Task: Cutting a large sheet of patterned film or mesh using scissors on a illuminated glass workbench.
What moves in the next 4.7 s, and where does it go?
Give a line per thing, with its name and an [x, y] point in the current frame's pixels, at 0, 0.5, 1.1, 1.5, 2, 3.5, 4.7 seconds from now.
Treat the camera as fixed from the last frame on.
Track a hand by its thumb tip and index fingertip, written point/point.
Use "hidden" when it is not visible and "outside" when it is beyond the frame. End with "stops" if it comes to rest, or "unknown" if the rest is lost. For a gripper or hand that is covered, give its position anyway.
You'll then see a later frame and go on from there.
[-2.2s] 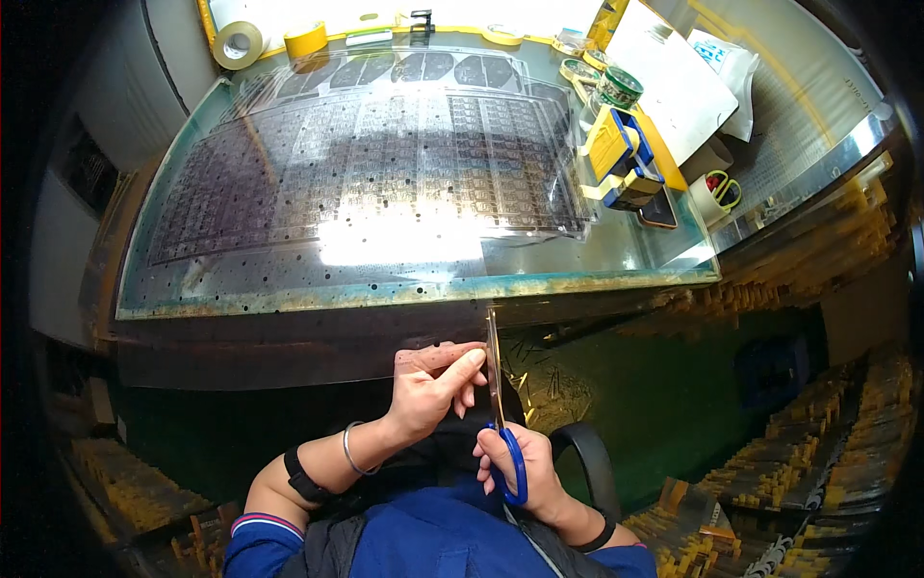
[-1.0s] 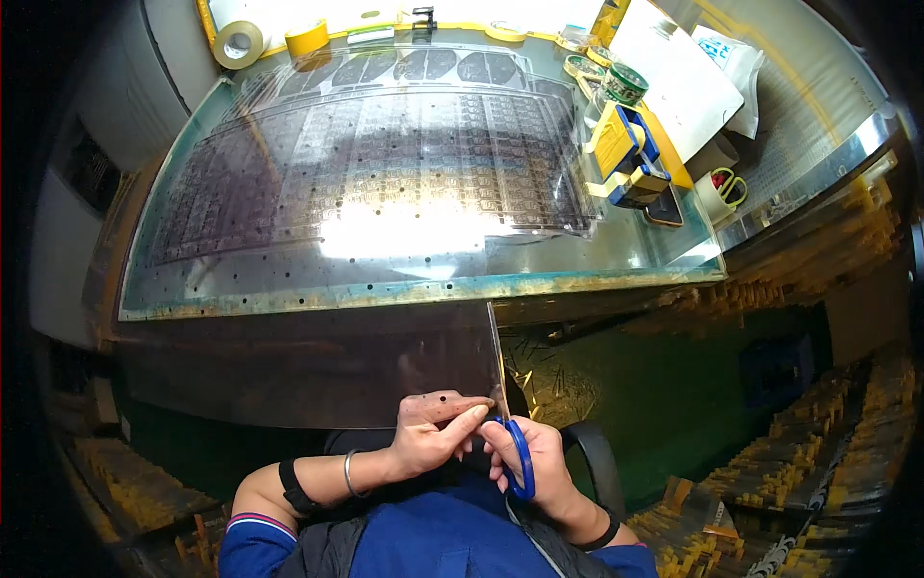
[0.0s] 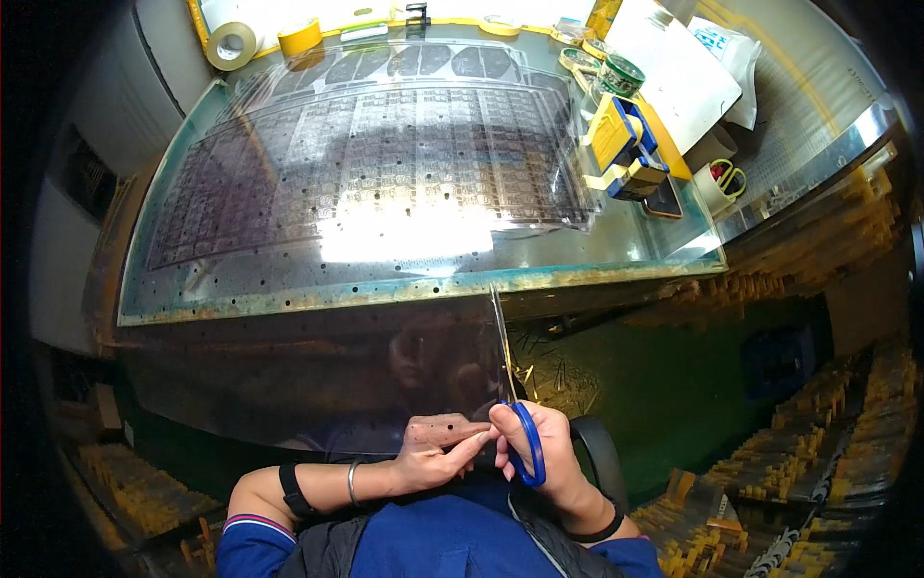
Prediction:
blue-handled scissors: [513, 397] [512, 396] [514, 422] [513, 410] [504, 404] [502, 408] [510, 392]
large transparent dotted film sheet: [332, 293] [332, 296] [313, 235] [308, 232] [307, 236] [316, 263] [323, 289]
left hand: [482, 437]/[496, 427] [482, 441]/[495, 432] [436, 359]/[452, 363] [432, 342]/[445, 353] [440, 349]/[449, 358] [473, 390]/[482, 395] [492, 429]/[489, 448]
right hand: [495, 410]/[492, 435] [495, 406]/[493, 434] [504, 441]/[511, 457] [504, 437]/[514, 447] [497, 435]/[506, 453] [479, 425]/[500, 442] [485, 406]/[504, 431]

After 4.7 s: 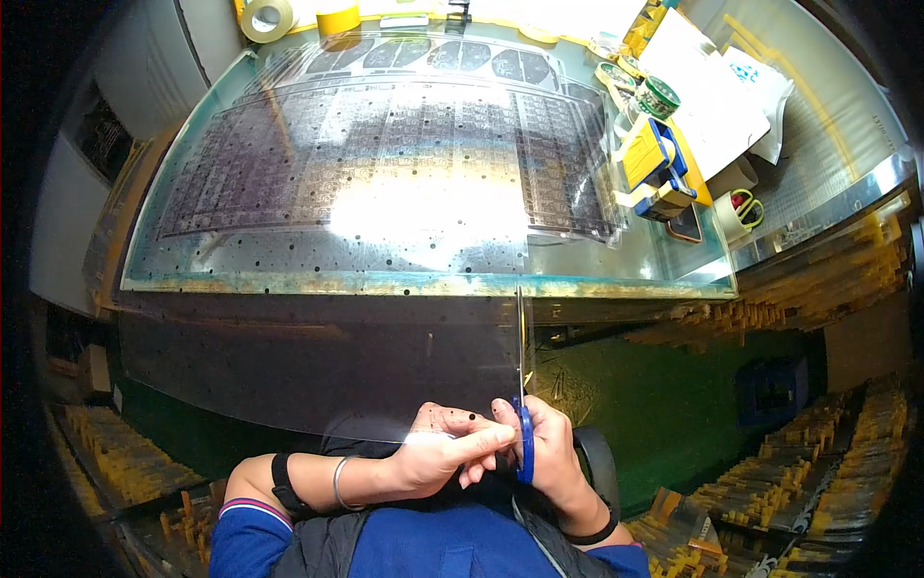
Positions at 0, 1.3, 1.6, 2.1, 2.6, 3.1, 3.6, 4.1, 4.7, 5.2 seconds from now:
blue-handled scissors: [523, 396] [524, 381] [525, 382] [522, 381] [519, 382] [521, 382] [520, 382] [531, 395] [532, 156] [486, 338]
large transparent dotted film sheet: [346, 275] [349, 284] [348, 283] [349, 284] [351, 284] [352, 282] [354, 281] [346, 255] [347, 176] [322, 189]
left hand: [505, 431]/[500, 450] [511, 454]/[520, 460] [510, 454]/[523, 461] [510, 455]/[524, 465] [514, 456]/[526, 469] [510, 453]/[524, 466] [510, 454]/[525, 466] [491, 429]/[505, 444] [107, 345]/[175, 343] outside/[396, 4]
right hand: [497, 408]/[512, 434] [497, 391]/[509, 419] [497, 395]/[498, 412] [496, 393]/[498, 411] [488, 398]/[496, 412] [494, 393]/[488, 411] [492, 393]/[489, 409] [508, 410]/[501, 424] [513, 203]/[536, 186] [436, 377]/[443, 376]

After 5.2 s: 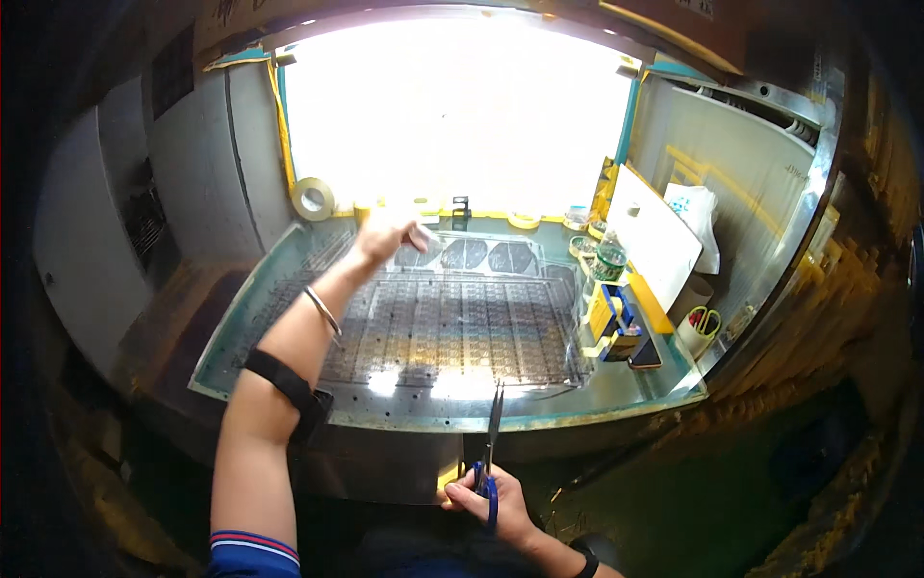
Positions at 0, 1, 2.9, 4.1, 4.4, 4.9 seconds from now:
blue-handled scissors: [488, 458] [515, 516] [512, 520] [514, 506] [517, 505] [518, 497]
large transparent dotted film sheet: [375, 361] [381, 371] [387, 388] [385, 412] [385, 417] [385, 421]
left hand: [413, 217]/[416, 234] [481, 464]/[488, 463] [490, 481]/[497, 482] [492, 520]/[500, 518] [492, 528]/[501, 528] [493, 536]/[501, 535]
right hand: [454, 484]/[459, 485] [520, 524]/[491, 543] [494, 532]/[496, 547] [500, 513]/[495, 531] [500, 513]/[499, 533] [503, 502]/[500, 527]

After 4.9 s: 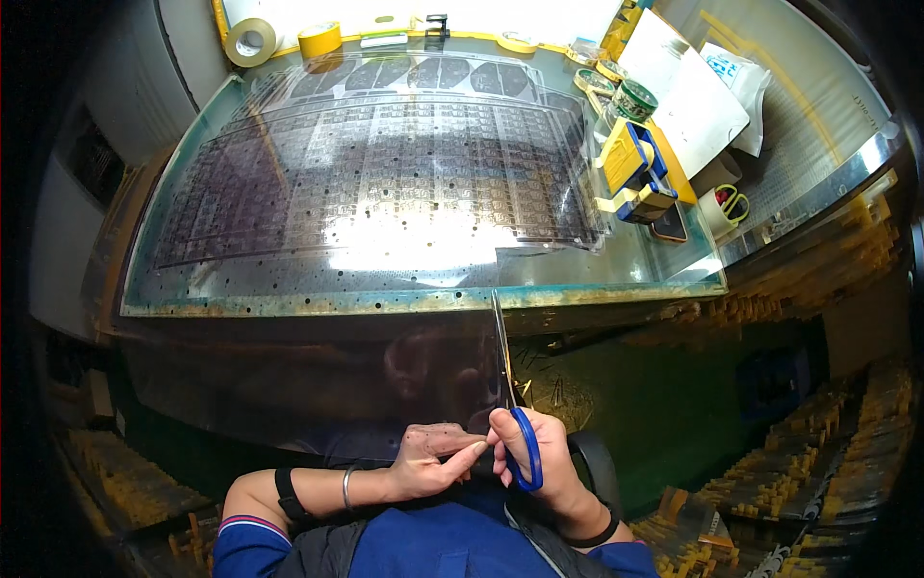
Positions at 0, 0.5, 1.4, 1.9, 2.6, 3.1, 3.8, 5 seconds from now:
blue-handled scissors: [513, 403] [515, 404] [509, 425] [506, 422] [497, 424] [499, 425] [505, 416] [512, 392]
large transparent dotted film sheet: [332, 296] [335, 296] [320, 235] [322, 239] [323, 247] [325, 257] [330, 276] [336, 299]
left hand: [479, 447]/[489, 444] [476, 448]/[486, 446] [433, 350]/[445, 364] [448, 359]/[456, 368] [461, 370]/[464, 380] [467, 383]/[473, 394] [483, 415]/[486, 428] [499, 452]/[501, 466]
right hand: [495, 413]/[490, 441] [494, 415]/[495, 445] [500, 452]/[503, 462] [492, 449]/[496, 465] [474, 443]/[498, 464] [477, 443]/[497, 463] [484, 435]/[497, 453] [486, 405]/[502, 429]

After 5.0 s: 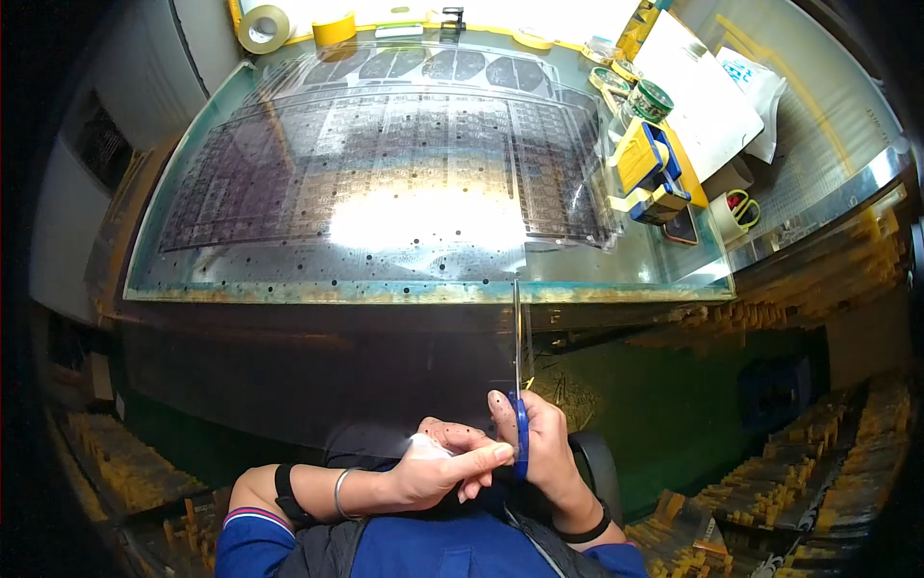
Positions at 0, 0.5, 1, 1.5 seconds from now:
blue-handled scissors: [518, 389] [516, 386] [588, 390] [579, 274]
large transparent dotted film sheet: [344, 288] [343, 292] [332, 268] [306, 236]
left hand: [503, 449]/[505, 464] [507, 454]/[512, 468] [482, 434]/[494, 443] [231, 380]/[265, 376]
right hand: [492, 400]/[507, 426] [493, 397]/[505, 423] [569, 403]/[541, 409] [529, 296]/[550, 290]

